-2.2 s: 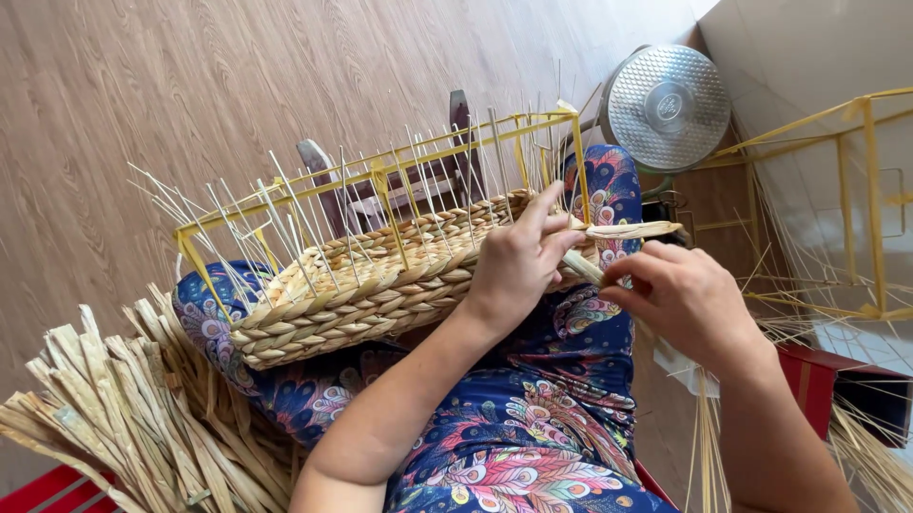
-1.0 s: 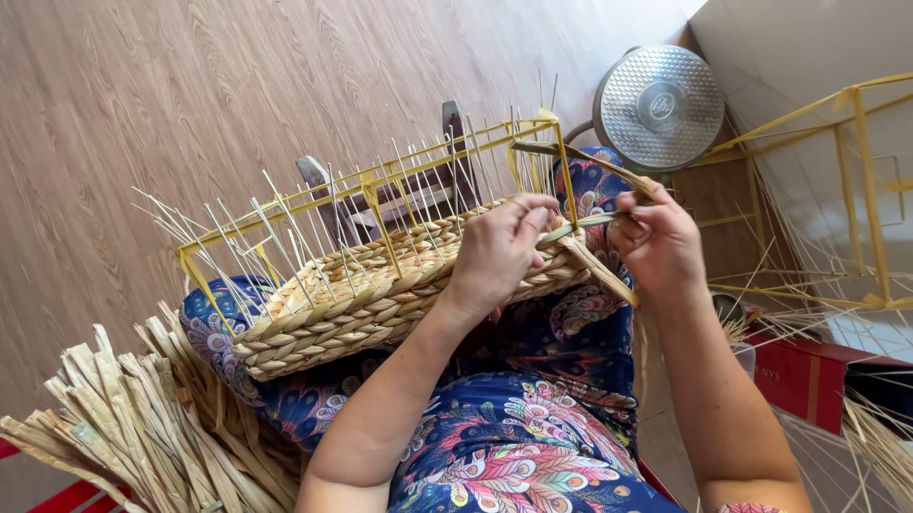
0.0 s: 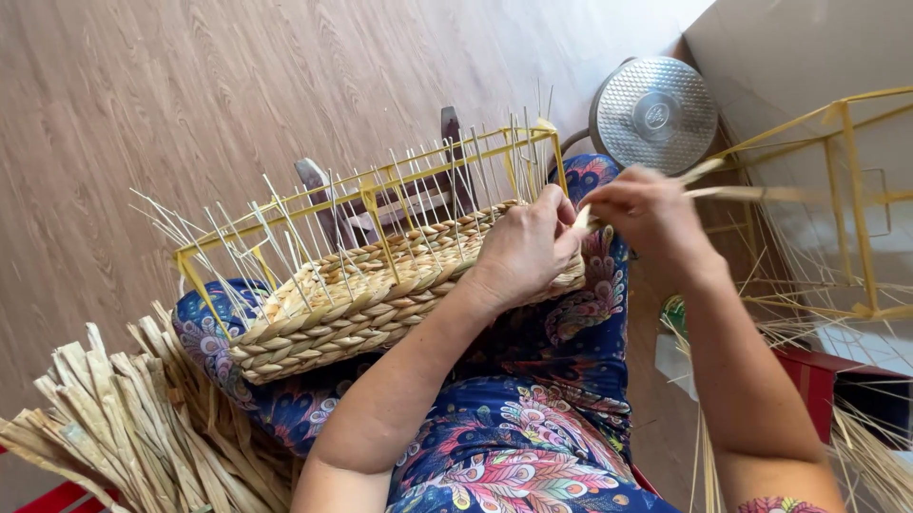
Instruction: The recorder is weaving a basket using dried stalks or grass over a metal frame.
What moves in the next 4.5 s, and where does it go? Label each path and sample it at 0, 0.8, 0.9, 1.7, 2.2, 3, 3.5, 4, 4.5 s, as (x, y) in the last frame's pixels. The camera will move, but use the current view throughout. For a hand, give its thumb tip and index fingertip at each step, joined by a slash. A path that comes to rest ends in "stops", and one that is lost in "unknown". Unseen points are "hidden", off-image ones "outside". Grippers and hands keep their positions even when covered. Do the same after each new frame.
woven basket on yellow metal frame: (397, 278) (442, 271) (427, 297) (403, 321) (395, 342) (370, 364) (382, 349) (397, 335) (391, 334)
left hand: (570, 232)/(567, 221) (417, 368)/(400, 369) (372, 421)/(370, 424) (325, 435)/(317, 429) (326, 433)/(315, 423) (342, 435)/(338, 421) (328, 412)/(319, 398) (369, 406)/(359, 401) (367, 392)/(366, 384)
right hand: (595, 212)/(592, 200) (667, 213)/(629, 175) (640, 241)/(626, 197) (552, 331)/(573, 292) (369, 397)/(355, 378) (446, 446)/(432, 429) (523, 413)/(468, 400) (436, 374)/(400, 347) (414, 436)/(395, 409)

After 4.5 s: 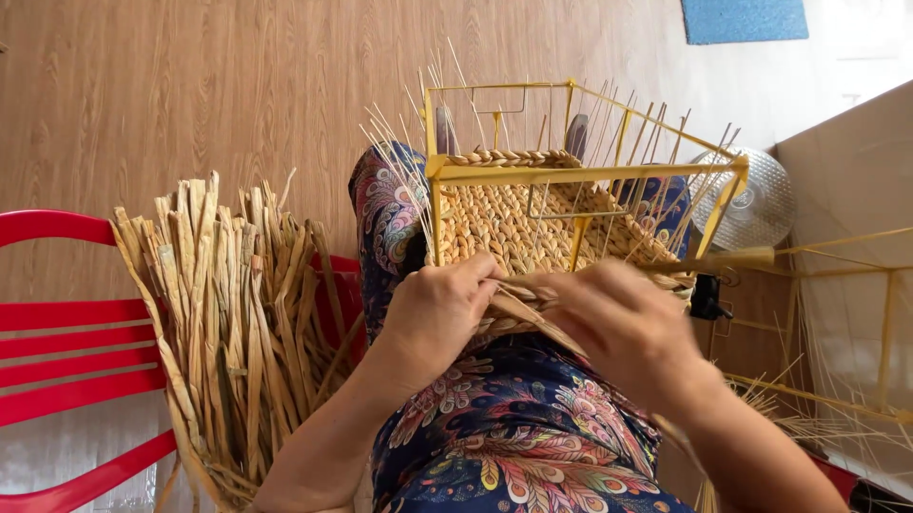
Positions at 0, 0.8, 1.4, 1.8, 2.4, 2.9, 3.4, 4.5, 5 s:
left hand: (493, 282)/(492, 277) (511, 312)/(501, 248) (504, 290)/(503, 277) (528, 286)/(533, 268) (524, 309)/(514, 237) (528, 290)/(526, 278) (549, 292)/(552, 274) (574, 339)/(558, 319) (562, 281)/(557, 274)
right hand: (545, 321)/(539, 291) (575, 350)/(584, 331) (551, 291)/(544, 275) (594, 299)/(603, 266) (592, 354)/(602, 322) (568, 284)/(562, 265) (601, 301)/(621, 273) (563, 309)/(555, 279) (597, 260)/(583, 225)

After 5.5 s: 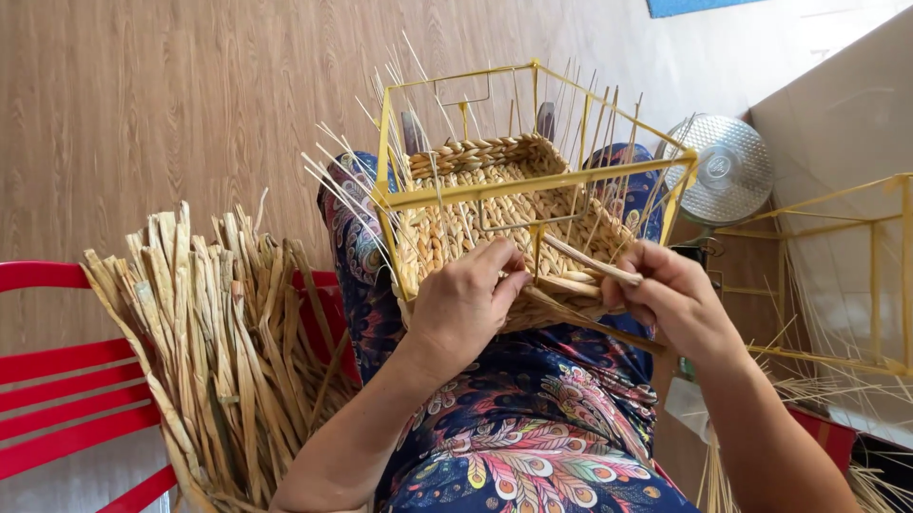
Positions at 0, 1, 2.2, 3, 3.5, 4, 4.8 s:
long dried stalk: hidden hidden hidden (158, 310) (479, 347) (502, 328) (465, 331)
long dried stalk: hidden hidden hidden hidden hidden (174, 279) (458, 345)
left hand: (524, 274)/(511, 267) (527, 295)/(541, 279) (308, 321)/(319, 305) (168, 325)/(173, 326) (313, 308)/(316, 296) (193, 293)/(190, 300) (457, 311)/(460, 286)
right hand: (633, 279)/(627, 279) (578, 286)/(568, 243) (697, 251)/(694, 248) (727, 255)/(725, 244) (562, 305)/(545, 303) (609, 268)/(590, 261) (487, 314)/(476, 256)

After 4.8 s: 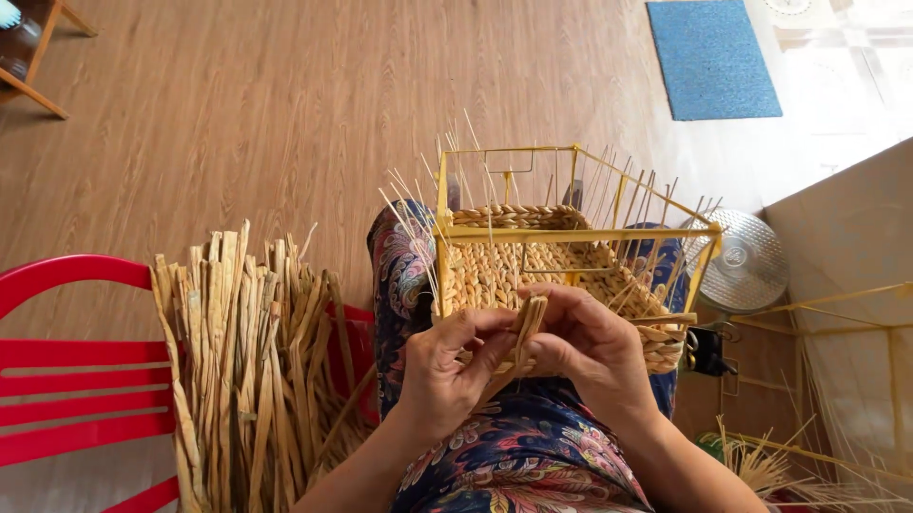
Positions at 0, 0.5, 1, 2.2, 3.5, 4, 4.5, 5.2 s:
woven basket on yellow metal frame: (549, 271) (549, 271) (549, 278) (548, 268) (544, 269) (535, 275) stops
long dried stalk: (514, 356) (658, 379) hidden (734, 316) (666, 351) (807, 364) (716, 210) (792, 235)
long dried stalk: (506, 368) (650, 393) hidden (714, 324) (659, 357) (698, 349) (723, 313) (777, 341)
left hand: (510, 336)/(515, 314) (557, 358)/(559, 325) (594, 333)/(594, 310) (600, 310)/(593, 292) (611, 314)/(610, 301) (622, 320)/(618, 306) (626, 323)/(623, 304) (618, 319)/(618, 308)
right hand: (535, 343)/(528, 290) (791, 338)/(762, 319) unknown

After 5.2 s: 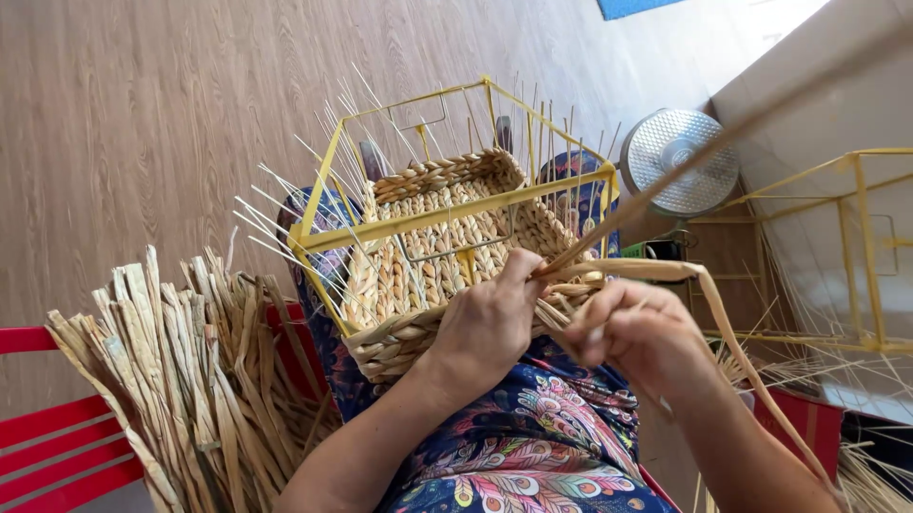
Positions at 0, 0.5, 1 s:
long dried stalk: (699, 157) (641, 269) (668, 258)
long dried stalk: (699, 278) (634, 275) (641, 275)
left hand: (539, 285)/(536, 274) (552, 287)/(570, 269) (551, 298)/(540, 254)
right hand: (614, 314)/(599, 317) (611, 287)/(620, 266) (575, 347)/(587, 311)

